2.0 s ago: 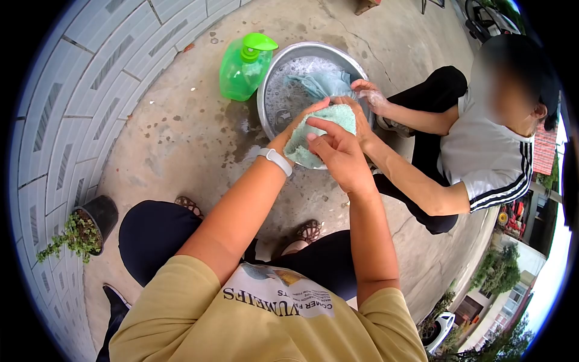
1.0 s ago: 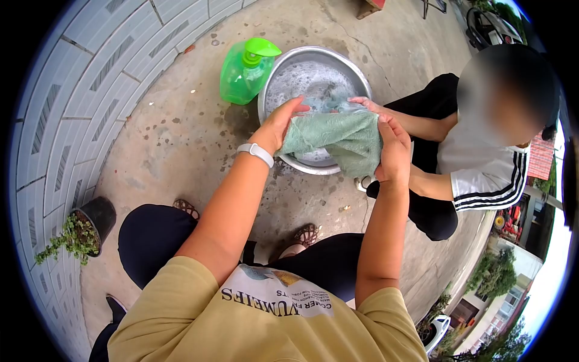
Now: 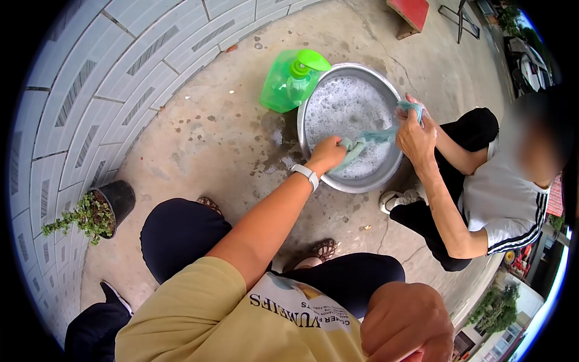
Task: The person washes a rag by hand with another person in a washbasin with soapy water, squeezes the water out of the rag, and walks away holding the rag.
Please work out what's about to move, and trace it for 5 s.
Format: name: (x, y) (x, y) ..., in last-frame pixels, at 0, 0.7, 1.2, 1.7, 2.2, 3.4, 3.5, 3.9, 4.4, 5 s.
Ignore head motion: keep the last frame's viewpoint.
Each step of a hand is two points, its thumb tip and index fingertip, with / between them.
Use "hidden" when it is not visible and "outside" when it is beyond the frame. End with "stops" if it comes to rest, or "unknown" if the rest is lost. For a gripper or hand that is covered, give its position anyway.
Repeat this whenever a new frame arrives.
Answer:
light green rag: (349, 152) (345, 146) (344, 142) (347, 165) (367, 165) (337, 153) (347, 149) (351, 140) (360, 140) (370, 151)
left hand: (343, 146)/(342, 144) (342, 145)/(341, 144) (342, 146)/(342, 144) (347, 154)/(345, 153) (370, 157)/(367, 161) (324, 124)/(316, 121) (329, 123)/(328, 122) (345, 116)/(361, 120) (362, 129)/(371, 137) (366, 144)/(372, 152)
right hand: outside (411, 357)/(415, 342) (418, 361)/(404, 358) outside/(402, 355) (408, 349)/(392, 355) (349, 147)/(345, 147) (366, 143)/(364, 141) (356, 138)/(358, 124) (366, 131)/(365, 129) (382, 131)/(373, 143)

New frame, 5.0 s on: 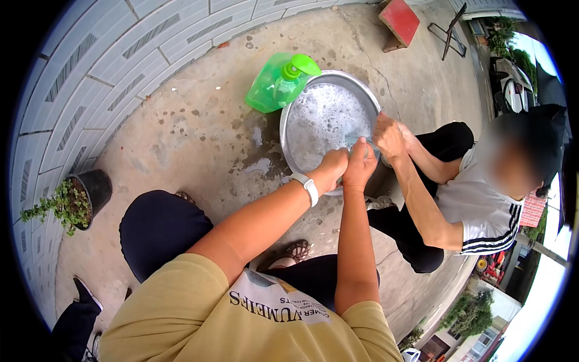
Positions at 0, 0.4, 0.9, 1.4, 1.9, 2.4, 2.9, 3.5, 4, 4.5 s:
light green rag: (349, 154) (349, 158) (347, 156) (331, 142) (322, 146) (339, 149) (343, 143) (349, 152) (349, 153) (332, 145)
left hand: (346, 148)/(350, 155) (347, 151)/(354, 162) (337, 139)/(333, 148) (316, 121)/(304, 112) (310, 128)/(298, 121) (324, 124)/(332, 132) (334, 129)/(348, 137) (345, 143)/(350, 152) (348, 148)/(344, 161) (317, 114)/(307, 102)
right hand: (362, 136)/(353, 147) (362, 135)/(352, 147) (364, 140)/(350, 146) (329, 161)/(341, 150) (321, 153)/(318, 149) (361, 149)/(363, 153) (340, 140)/(339, 146) (354, 141)/(353, 153) (355, 143)/(355, 148) (342, 162)/(346, 164)

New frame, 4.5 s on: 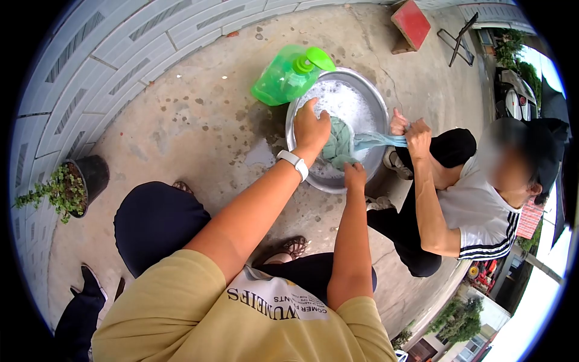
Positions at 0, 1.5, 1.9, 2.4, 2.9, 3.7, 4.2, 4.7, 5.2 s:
light green rag: (337, 143) (350, 129) (353, 147) (352, 150) (351, 149) (336, 140) (330, 152) (345, 145) (355, 141)
left hand: (326, 110)/(316, 98) (343, 118)/(355, 124) (350, 143)/(358, 147) (352, 143)/(355, 153) (347, 141)/(346, 152) (317, 117)/(308, 102) (316, 127)/(309, 119) (325, 120)/(337, 128) (349, 128)/(357, 135)
right hand: (346, 160)/(349, 162) (339, 132)/(342, 139) (357, 136)/(358, 148) (363, 142)/(363, 153) (359, 140)/(360, 150) (322, 157)/(336, 141) (342, 151)/(339, 145) (372, 141)/(363, 131) (349, 136)/(345, 137)

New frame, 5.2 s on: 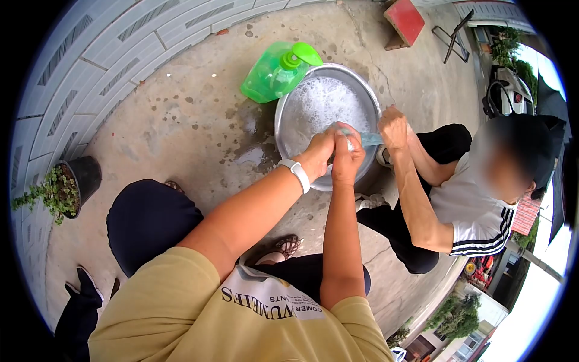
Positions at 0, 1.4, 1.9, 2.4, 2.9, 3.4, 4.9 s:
light green rag: (345, 138) (337, 144) (310, 116) (313, 139) (341, 139) (335, 132) (327, 149)
left hand: (339, 124)/(347, 131) (324, 122)/(314, 120) (307, 113)/(299, 101) (310, 120)/(303, 111) (317, 114)/(322, 121) (332, 121)/(343, 126) (309, 122)/(297, 107)
right hand: (338, 131)/(335, 133) (353, 137)/(347, 139) (312, 145)/(323, 126) (310, 163)/(316, 158) (378, 144)/(366, 132) (330, 128)/(333, 120) (357, 150)/(355, 147)

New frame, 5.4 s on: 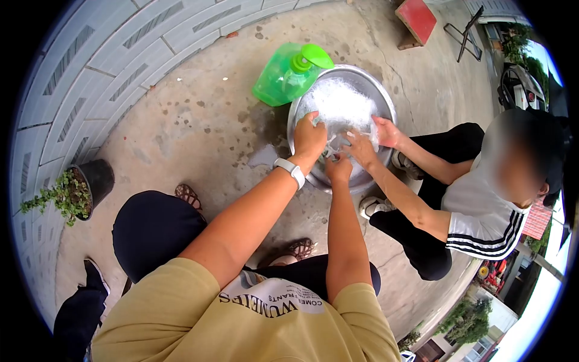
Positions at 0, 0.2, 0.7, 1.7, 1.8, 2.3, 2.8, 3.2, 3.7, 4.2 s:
light green rag: (328, 150) (329, 148) (355, 132) (357, 151) (358, 141) (355, 154) (360, 163) (356, 152) (367, 145) (390, 170)
left hand: (320, 121)/(316, 112) (320, 118)/(317, 110) (317, 114)/(314, 107) (340, 127)/(344, 134) (338, 128)/(345, 135) (362, 133)/(366, 139) (373, 166)/(368, 166) (354, 168)/(358, 160) (365, 159)/(359, 138) (394, 155)/(403, 166)
right hand: (334, 158)/(342, 158) (325, 158)/(336, 152) (388, 132)/(388, 130) (397, 146)/(390, 138) (393, 135)/(391, 123) (365, 140)/(353, 127) (376, 138)/(374, 122) (356, 136)/(352, 126) (380, 131)/(385, 120) (416, 148)/(405, 122)

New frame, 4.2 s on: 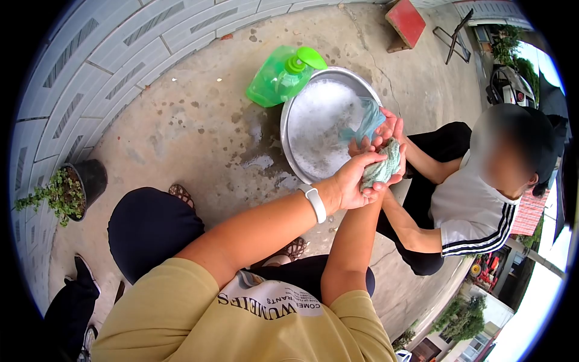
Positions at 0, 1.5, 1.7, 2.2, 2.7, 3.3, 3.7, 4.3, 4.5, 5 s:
light green rag: (381, 165) (352, 150) (369, 151) (379, 172) (363, 162) (352, 159) (340, 162) (359, 138) (360, 143) (358, 146)
left hand: (384, 150)/(393, 160) (339, 157)/(338, 144) (359, 162)/(354, 152) (388, 164)/(382, 181) (356, 176)/(353, 162) (339, 170)/(337, 154) (328, 168)/(328, 154) (346, 139)/(348, 125) (343, 128)/(347, 122) (366, 113)/(360, 121)
right hand: (405, 144)/(394, 120) (362, 132)/(358, 129) (391, 132)/(377, 124) (410, 150)/(407, 132) (377, 135)/(372, 131) (371, 136)/(365, 140) (359, 142)/(352, 140) (383, 130)/(373, 131) (381, 144)/(376, 139) (368, 155)/(373, 152)

